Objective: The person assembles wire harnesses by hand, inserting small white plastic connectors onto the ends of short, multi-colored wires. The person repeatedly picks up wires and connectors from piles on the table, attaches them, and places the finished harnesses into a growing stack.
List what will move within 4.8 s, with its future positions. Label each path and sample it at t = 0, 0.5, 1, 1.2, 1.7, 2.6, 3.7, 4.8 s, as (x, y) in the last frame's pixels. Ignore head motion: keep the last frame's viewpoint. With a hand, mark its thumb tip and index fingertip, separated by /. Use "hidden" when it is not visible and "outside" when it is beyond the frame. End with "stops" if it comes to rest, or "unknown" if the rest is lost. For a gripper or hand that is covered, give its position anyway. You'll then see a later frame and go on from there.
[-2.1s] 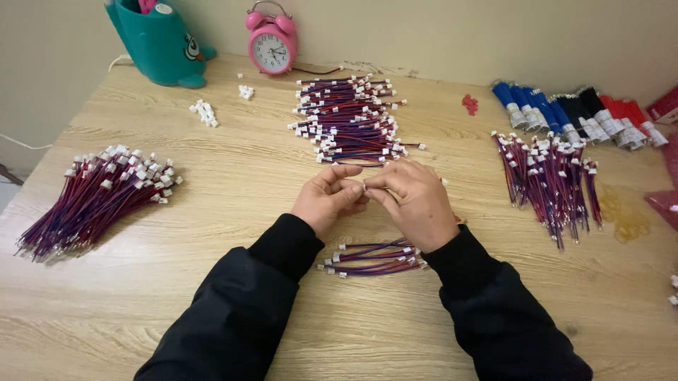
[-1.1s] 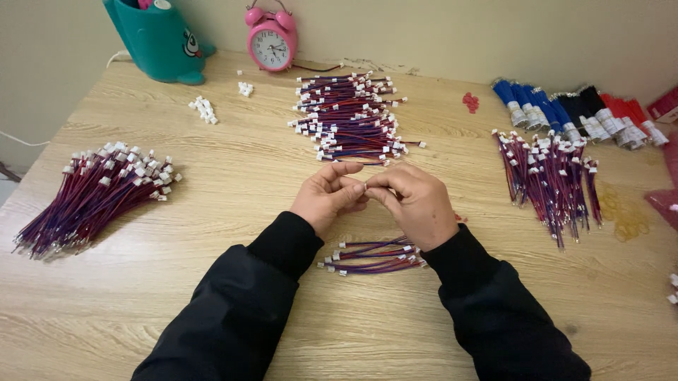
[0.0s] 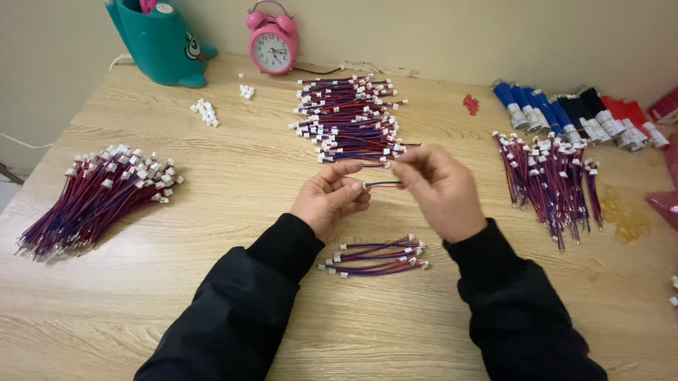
red and blue wire with white connectors: (398, 184) (407, 187) (409, 186) (409, 187) (406, 184) (414, 186) (407, 185) (407, 184)
right hand: (397, 168)/(398, 158) (432, 146)/(442, 144) (391, 173)/(390, 169) (419, 156)/(419, 150) (445, 148)/(445, 149) (453, 140)/(456, 140) (388, 182)/(385, 172) (388, 185)/(383, 176)

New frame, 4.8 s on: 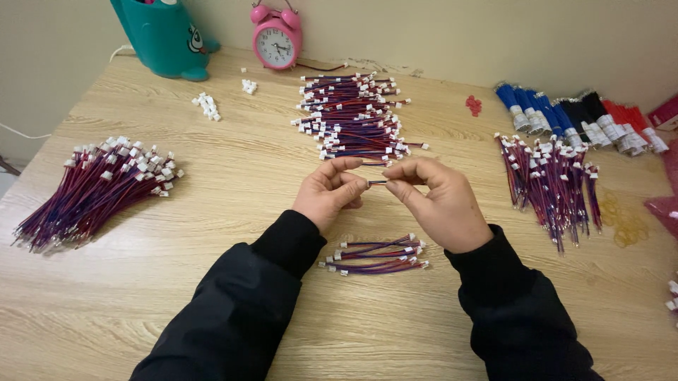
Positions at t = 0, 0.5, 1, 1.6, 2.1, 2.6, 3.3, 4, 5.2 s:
red and blue wire with white connectors: (409, 183) (409, 185) (397, 190) (400, 189) (397, 192) (397, 190) (394, 195) stops
right hand: (391, 184)/(386, 174) (383, 191)/(381, 182) (375, 193)/(370, 188) (375, 194)/(374, 188) (373, 192)/(369, 186) (376, 190)/(375, 184) (372, 194)/(368, 191) stops

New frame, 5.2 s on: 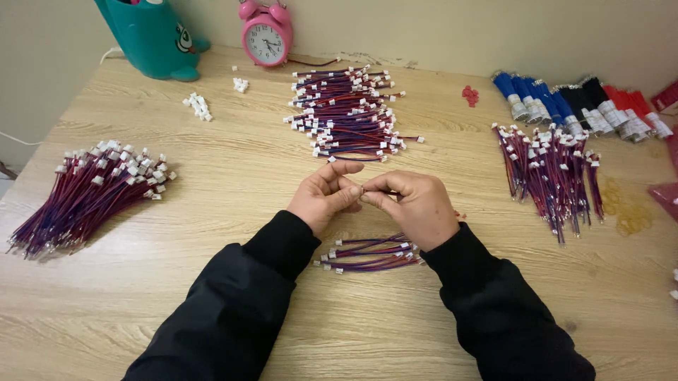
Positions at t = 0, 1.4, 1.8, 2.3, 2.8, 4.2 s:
red and blue wire with white connectors: (392, 194) (393, 192) (395, 193) (386, 189) (387, 193) (368, 239)
left hand: (360, 191)/(358, 167) (360, 189)/(358, 165) (363, 189)/(360, 165) (358, 184)/(354, 159) (363, 187)/(359, 164) (328, 181)/(314, 168)

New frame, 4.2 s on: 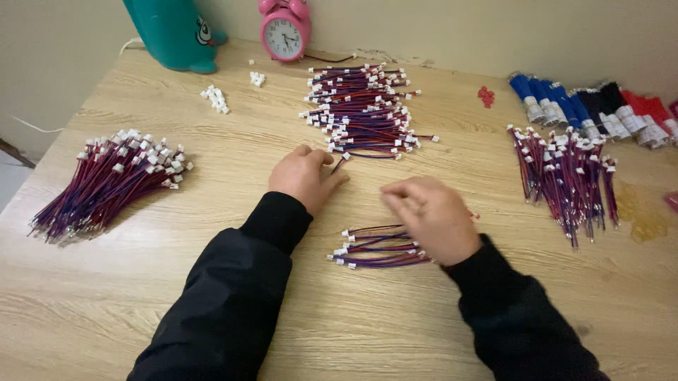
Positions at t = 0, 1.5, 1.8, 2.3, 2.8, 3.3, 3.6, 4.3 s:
red and blue wire with white connectors: (336, 167) (436, 219) (406, 178) (409, 170) (408, 168) (408, 171) (407, 174) (404, 176)
small bunch of wire harnesses: (381, 250) (381, 250) (381, 250) (381, 250) (386, 247) (382, 264) stops
left hand: (343, 176)/(329, 163) (385, 203)/(392, 192) (359, 179)/(364, 169) (367, 169)/(368, 161) stops
right hand: (387, 196)/(383, 192) (481, 252)/(488, 236) (469, 219)/(476, 194) (443, 210)/(449, 206) (433, 224)/(421, 212) (458, 219)/(458, 214) (437, 231)/(442, 228) (407, 204)/(408, 189)

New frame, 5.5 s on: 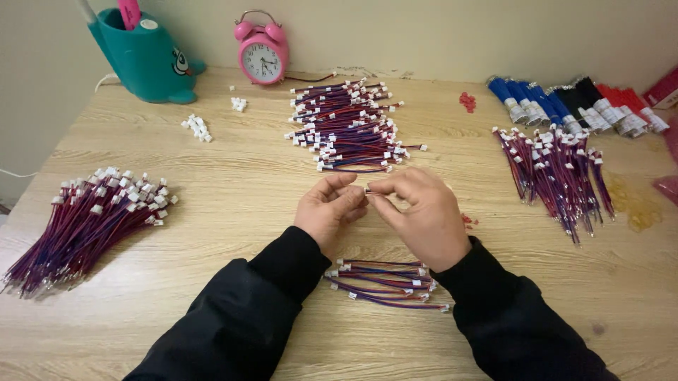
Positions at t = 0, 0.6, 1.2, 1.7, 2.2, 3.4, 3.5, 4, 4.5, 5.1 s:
red and blue wire with white connectors: (396, 194) (400, 195) (398, 198) (400, 202) (371, 250) (377, 260) stops
red and blue wire with white connectors: hidden hidden hidden hidden hidden (388, 168) (377, 171) (381, 183) (385, 192) (372, 182)
left hand: (360, 191)/(354, 178) (365, 194)/(358, 180) (363, 195)/(356, 181) (367, 197)/(360, 179) (321, 170)/(320, 159) (347, 186)/(355, 182) (345, 182)/(352, 174) (361, 193)/(360, 184) (358, 191)/(359, 185) (347, 182)/(350, 173)
right hand: (370, 195)/(364, 185) (371, 199)/(371, 181) (370, 198)/(367, 192) (380, 202)/(372, 193) (358, 242)/(352, 232) (449, 203)/(442, 200) (452, 201)/(447, 197) (434, 205)/(440, 208) (411, 202)/(407, 191) (378, 188)/(375, 181)

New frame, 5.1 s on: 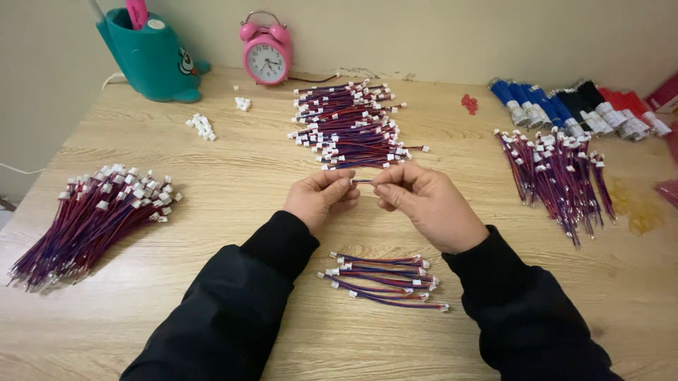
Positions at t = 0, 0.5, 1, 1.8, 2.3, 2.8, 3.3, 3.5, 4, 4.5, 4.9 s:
red and blue wire with white connectors: (373, 182) (380, 182) (395, 186) (396, 192) (399, 194) (401, 197) (402, 201) (401, 201) (361, 245) stops
left hand: (348, 181)/(351, 173) (352, 182)/(349, 168) (364, 186)/(359, 172) (366, 189)/(362, 170) (367, 193)/(364, 168) (371, 198)/(372, 171) (373, 198)/(370, 165) (369, 197)/(366, 157) (332, 179)/(328, 167) (334, 185)/(335, 183) (324, 162)/(322, 154)
right hand: (379, 187)/(375, 181) (376, 191)/(377, 177) (376, 187)/(373, 180) (369, 191)/(367, 185) (371, 192)/(369, 188) (373, 199)/(372, 194) (380, 200)/(373, 190) (377, 201)/(368, 190) (389, 199)/(387, 195) (466, 179)/(465, 175) (454, 177)/(454, 174)

